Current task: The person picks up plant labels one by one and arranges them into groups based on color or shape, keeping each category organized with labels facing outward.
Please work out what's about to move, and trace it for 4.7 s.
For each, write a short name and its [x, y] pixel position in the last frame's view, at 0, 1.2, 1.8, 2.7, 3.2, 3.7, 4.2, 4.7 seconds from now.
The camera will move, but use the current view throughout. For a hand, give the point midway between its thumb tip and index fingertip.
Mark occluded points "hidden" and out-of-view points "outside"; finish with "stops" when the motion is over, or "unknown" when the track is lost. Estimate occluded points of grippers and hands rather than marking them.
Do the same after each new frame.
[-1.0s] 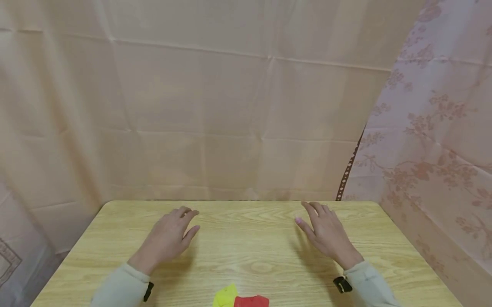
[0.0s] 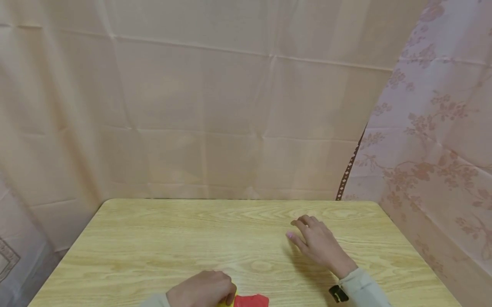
red T-shaped plant label: hidden [221, 261] [195, 224] [190, 215] [191, 214] [191, 207] stops
left hand: outside [224, 252] [194, 219] [186, 209] [189, 221] [190, 216] [190, 212] [190, 212]
right hand: [290, 229] [285, 244] [284, 246] [283, 246] [283, 247] [284, 247] [280, 248] [267, 261]

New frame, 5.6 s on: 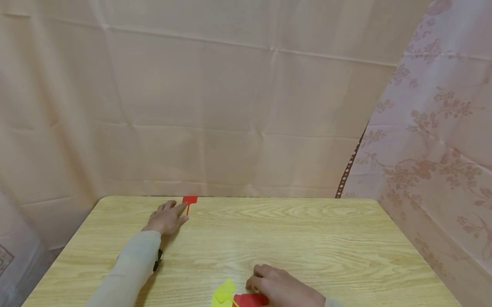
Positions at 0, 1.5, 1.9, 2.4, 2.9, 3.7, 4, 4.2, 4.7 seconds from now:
red T-shaped plant label: [251, 300] [251, 299] [248, 291] [239, 267] [229, 243] [216, 222] [212, 218] stops
right hand: [247, 305] [247, 304] [248, 291] [242, 263] [232, 241] [219, 219] [215, 216] [216, 215] [212, 230]

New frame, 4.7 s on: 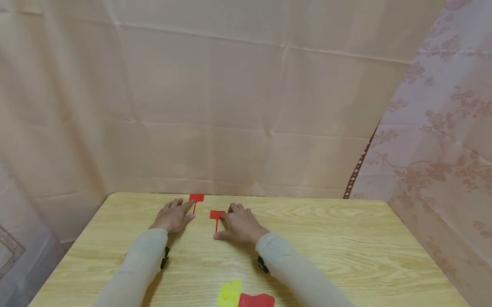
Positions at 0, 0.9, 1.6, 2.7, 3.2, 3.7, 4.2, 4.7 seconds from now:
red T-shaped plant label: [218, 217] [213, 207] [213, 201] stops
right hand: [218, 228] [214, 217] [214, 210] [213, 208] [213, 207] [213, 207] [215, 207] [218, 222]

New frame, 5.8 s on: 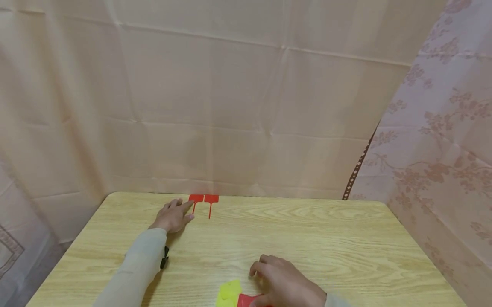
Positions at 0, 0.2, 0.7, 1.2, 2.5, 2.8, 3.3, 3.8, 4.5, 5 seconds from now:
red T-shaped plant label: hidden hidden [260, 301] [262, 301] [268, 287] [267, 276] [267, 262] [256, 244] [238, 219] [234, 215]
right hand: [250, 292] [254, 300] [256, 305] [257, 306] [259, 290] [259, 277] [259, 260] [248, 244] [234, 218] [232, 215]

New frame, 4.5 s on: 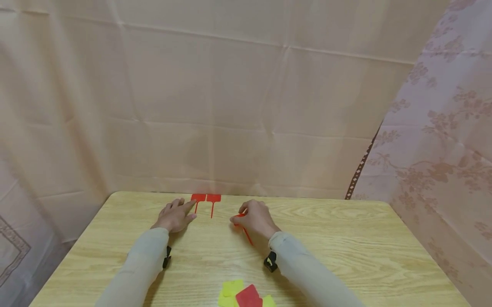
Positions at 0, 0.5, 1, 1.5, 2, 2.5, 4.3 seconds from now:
red T-shaped plant label: [240, 218] [236, 214] [233, 208] [235, 209] [233, 208] [230, 202] [229, 199]

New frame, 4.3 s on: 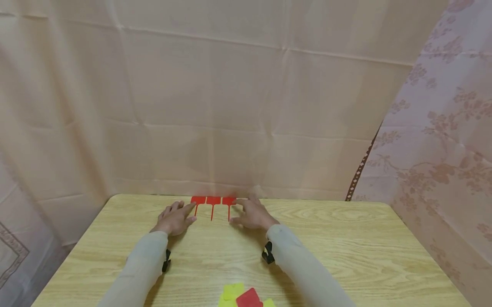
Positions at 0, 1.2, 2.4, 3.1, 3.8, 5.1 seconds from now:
red T-shaped plant label: [249, 299] [249, 299] [251, 292] [251, 277] [254, 242] [252, 221]
right hand: [232, 212] [242, 297] [249, 293] [250, 275] [255, 239] [254, 218]

